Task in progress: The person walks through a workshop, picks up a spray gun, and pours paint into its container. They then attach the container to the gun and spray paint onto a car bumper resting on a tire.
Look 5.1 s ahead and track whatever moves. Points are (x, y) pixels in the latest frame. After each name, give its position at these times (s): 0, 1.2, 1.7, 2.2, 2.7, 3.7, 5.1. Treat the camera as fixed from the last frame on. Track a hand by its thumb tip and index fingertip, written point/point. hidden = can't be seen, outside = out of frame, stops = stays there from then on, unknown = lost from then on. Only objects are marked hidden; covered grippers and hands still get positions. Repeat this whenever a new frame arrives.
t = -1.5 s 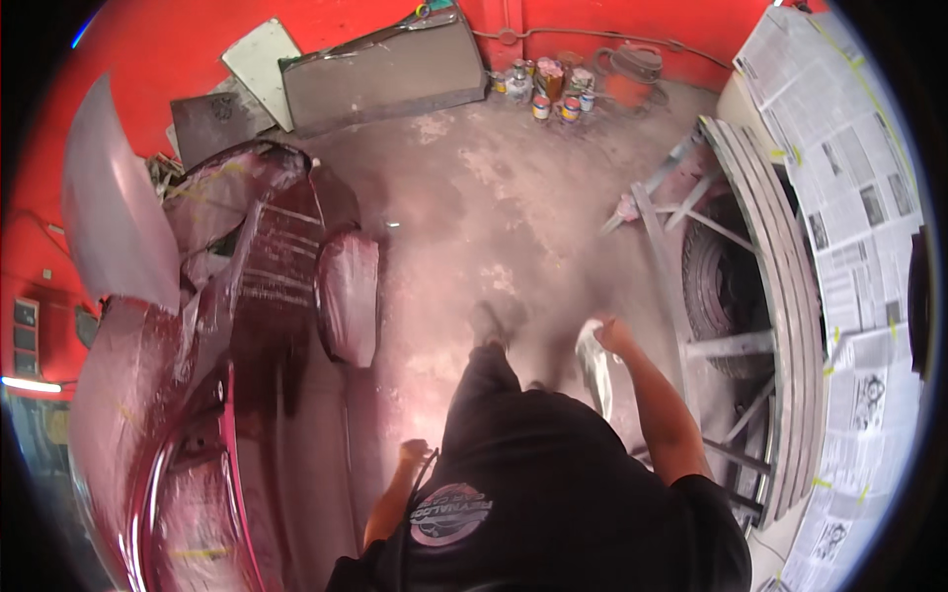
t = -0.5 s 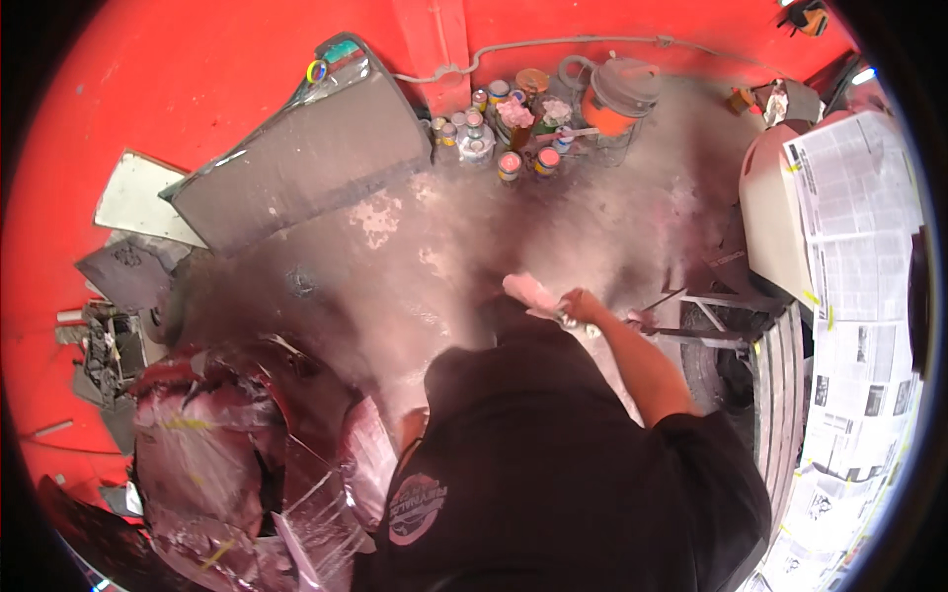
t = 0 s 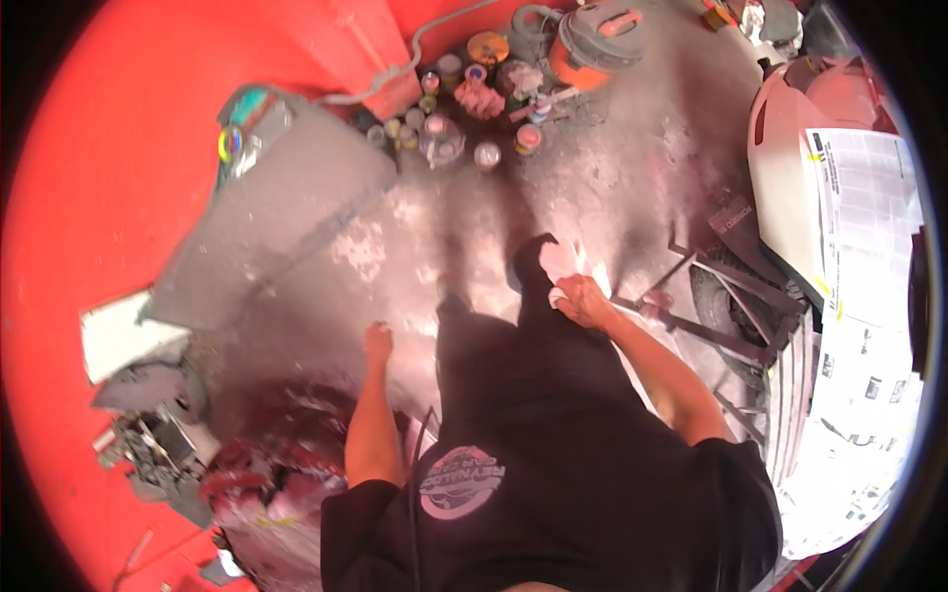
white rag: (567, 271) (584, 188) (583, 186) (604, 197) (464, 343) (520, 546) outside
white can with blue label: (476, 78) (489, 59) (474, 41) (487, 403) (577, 470) (630, 522) (654, 575)
blue can cap: (476, 73) (484, 56) (461, 50) hidden hidden (638, 519) hidden
left hand: (394, 335)/(393, 330) (466, 81)/(453, 65) (463, 116)/(430, 99) (493, 379)/(470, 403) (581, 444)/(590, 459) (626, 501)/(645, 491) (654, 566)/(664, 559)
right hand: (556, 300)/(560, 291) (567, 207)/(572, 194) (575, 212)/(568, 201) (585, 212)/(578, 207) (471, 351)/(467, 347) (527, 547)/(524, 542) outside

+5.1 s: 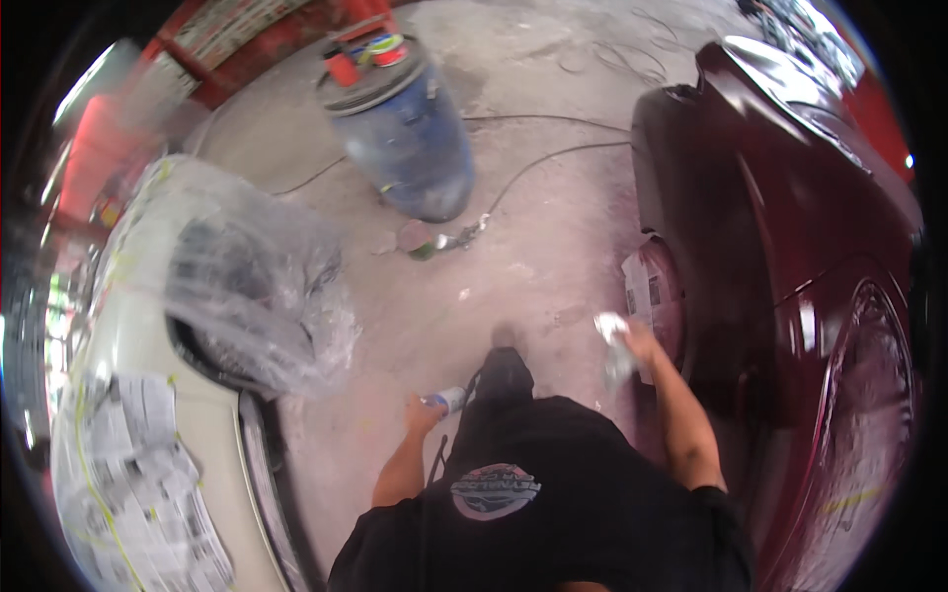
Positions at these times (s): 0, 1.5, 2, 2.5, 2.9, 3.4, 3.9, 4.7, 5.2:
white rag: (613, 340) (669, 87) (704, 72) (742, 54) (747, 68) (787, 50) (794, 76) (826, 78) (837, 83)
white can with blue label: (447, 401) hidden (646, 12) (691, 14) (717, 17) (733, 25) (768, 35) (790, 50) (814, 54)
blue can cap: hidden hidden (640, 7) (686, 9) (712, 12) hidden hidden hidden hidden
left hand: (445, 409)/(415, 397) (575, 40)/(566, 36) (643, 9)/(637, 5) (666, 23)/(662, 21) (716, 16)/(711, 12) (735, 25)/(729, 22) (768, 34)/(764, 31) (792, 51)/(788, 49) (814, 54)/(810, 50)
right hand: (613, 333)/(613, 328) (671, 83)/(674, 89) (704, 69)/(705, 74) (743, 52)/(745, 58) (748, 66)/(749, 72) (789, 49)/(790, 53) (793, 73)/(793, 77) (827, 76)/(827, 80) (833, 91)/(832, 93)

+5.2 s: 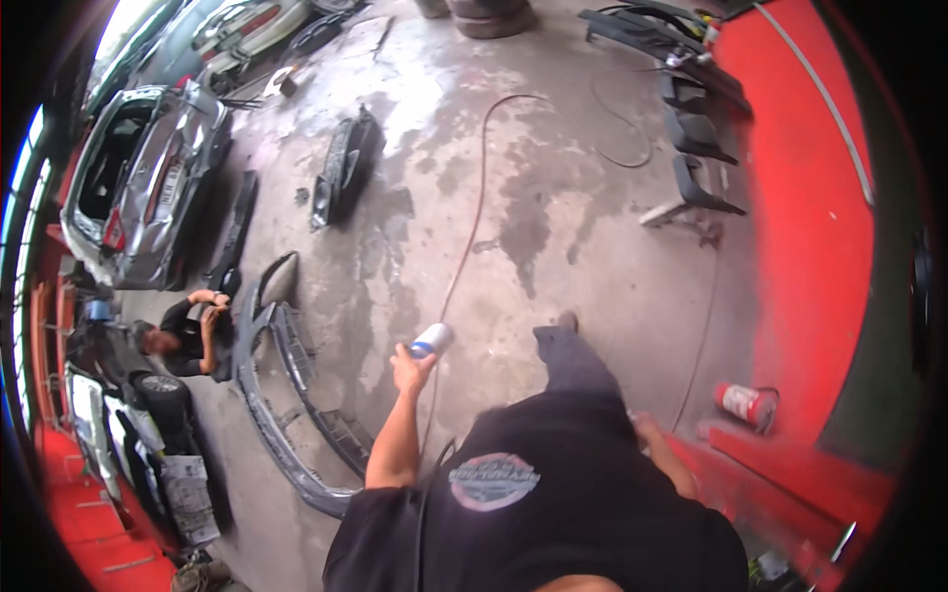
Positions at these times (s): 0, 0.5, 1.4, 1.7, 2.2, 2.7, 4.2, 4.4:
white rag: (613, 333) (600, 163) (612, 64) (603, 42) (631, 13) (661, 32) (603, 4) outside
white can with blue label: (431, 342) (439, 249) (515, 5) outside outside outside (482, 4) (459, 12)
spray gun with metal cup: (686, 62) (686, 62) (686, 62) (686, 62) (686, 62) (686, 62) outside outside
round spray gun cup lid: hidden (709, 56) (709, 56) (709, 56) (709, 56) (709, 56) outside outside
left hand: (434, 356)/(405, 348) (450, 248)/(426, 245) (507, 2)/outside outside outside outside (490, 7)/(473, 7) (468, 13)/(447, 18)
right hand: (627, 418)/(624, 409) (603, 151)/(605, 155) (612, 58)/(615, 66) (609, 42)/(609, 47) (637, 12)/(641, 18) (665, 32)/(668, 35) (604, 1)/(605, 4) outside

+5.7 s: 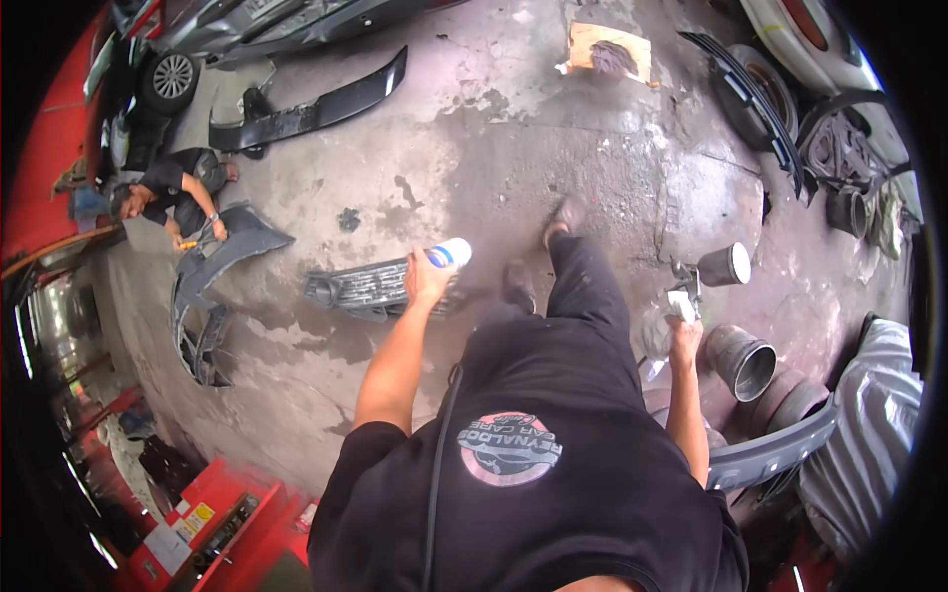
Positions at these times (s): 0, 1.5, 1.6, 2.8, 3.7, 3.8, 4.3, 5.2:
white rag: (670, 323) (616, 119) (610, 118) (569, 188) (617, 221) (622, 226) (712, 189) (643, 157)
white can with blue label: (447, 255) (516, 84) stops
spray gun with metal cup: (695, 278) (613, 87) (603, 88) (558, 88) stops
round spray gun cup lid: (739, 263) (625, 55) (613, 54) (551, 63) stops
left hand: (452, 268)/(422, 251) (503, 139)/(501, 125) (499, 151)/(498, 141) (594, 78)/(596, 84) unknown
right hand: (671, 318)/(673, 307) (622, 122)/(621, 114) (619, 121)/(617, 110) (568, 187)/(570, 181) (615, 223)/(621, 222) (617, 225)/(623, 226) (721, 194)/(733, 183) (640, 150)/(645, 143)

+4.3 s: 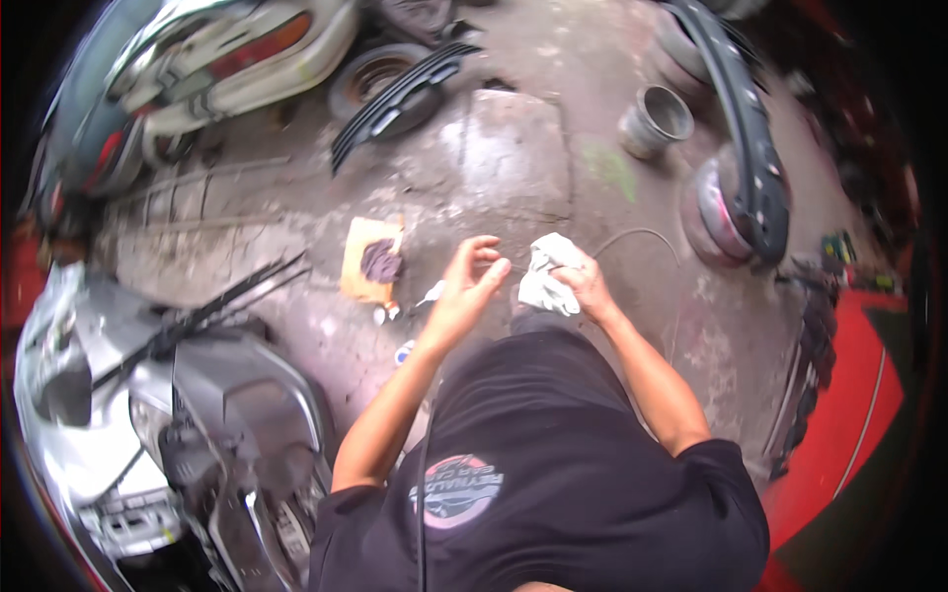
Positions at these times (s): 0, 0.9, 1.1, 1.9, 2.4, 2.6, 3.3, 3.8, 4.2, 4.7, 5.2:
white rag: (551, 275) (510, 313) (528, 340) (447, 351) (413, 328) (365, 300) (375, 273) stops
purple-grey rag: (382, 260) (382, 260) (382, 260) (382, 260) (380, 260) (371, 234) (367, 244) stops
left hand: (504, 264)/(496, 240) (492, 363)/(477, 343) (509, 396)/(502, 394) (471, 366)/(482, 345) (413, 331)/(400, 331) (370, 302)/(359, 302) (441, 334)/(431, 336) (411, 354)/(402, 370) stops
right hand: (557, 272)/(543, 250) (510, 324)/(493, 300) (548, 337)/(518, 327) (459, 353)/(442, 341) (388, 269)/(376, 264) (365, 224)/(358, 226) (399, 305)/(394, 310) (410, 366)/(406, 365) stops

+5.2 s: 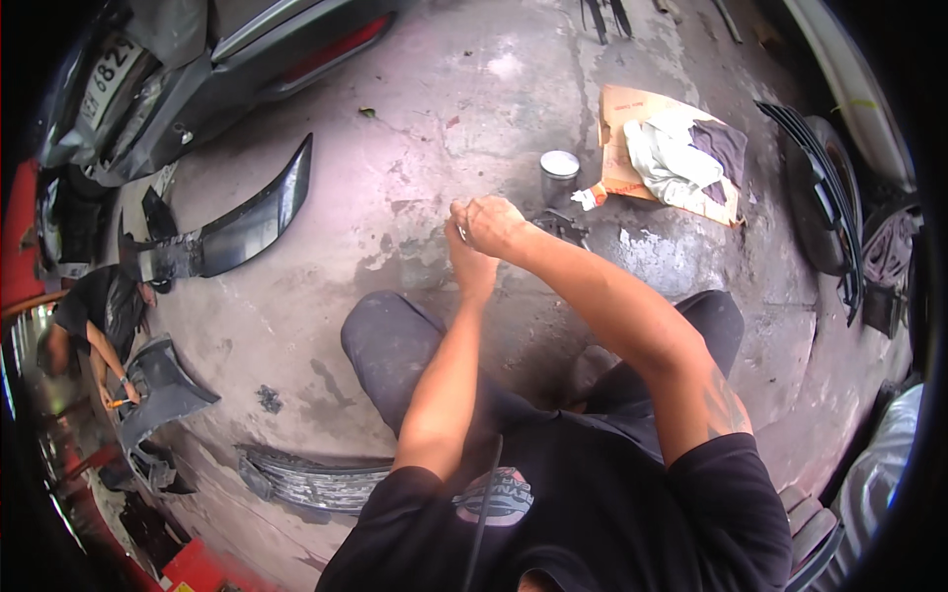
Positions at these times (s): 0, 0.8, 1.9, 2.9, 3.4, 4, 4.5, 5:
white can with blue label: (464, 228) (472, 233) (484, 232) (484, 232) (484, 232) (484, 232) (479, 230) (482, 207)
blue can cap: hidden (472, 226) (666, 133) stops
spray gun with metal cup: (557, 212) (557, 212) (555, 216) (558, 225) (583, 238) (556, 254) (563, 238) (547, 239)
round spray gun cup lid: (558, 163) (558, 163) (558, 163) (531, 185) (536, 81) (671, 146) (685, 160) (685, 160)
left hand: (500, 228)/(463, 211) (505, 238)/(459, 216) (466, 271)/(430, 233) (581, 231)/(572, 152) (586, 87)/(564, 50) (679, 157)/(700, 130) (506, 245)/(459, 219) (489, 234)/(458, 185)
right hand: (467, 226)/(468, 220) (474, 229)/(464, 210) (570, 243)/(575, 226) (580, 284)/(569, 231) (595, 276)/(598, 229) (582, 304)/(571, 260) (582, 279)/(576, 247) (571, 276)/(561, 246)

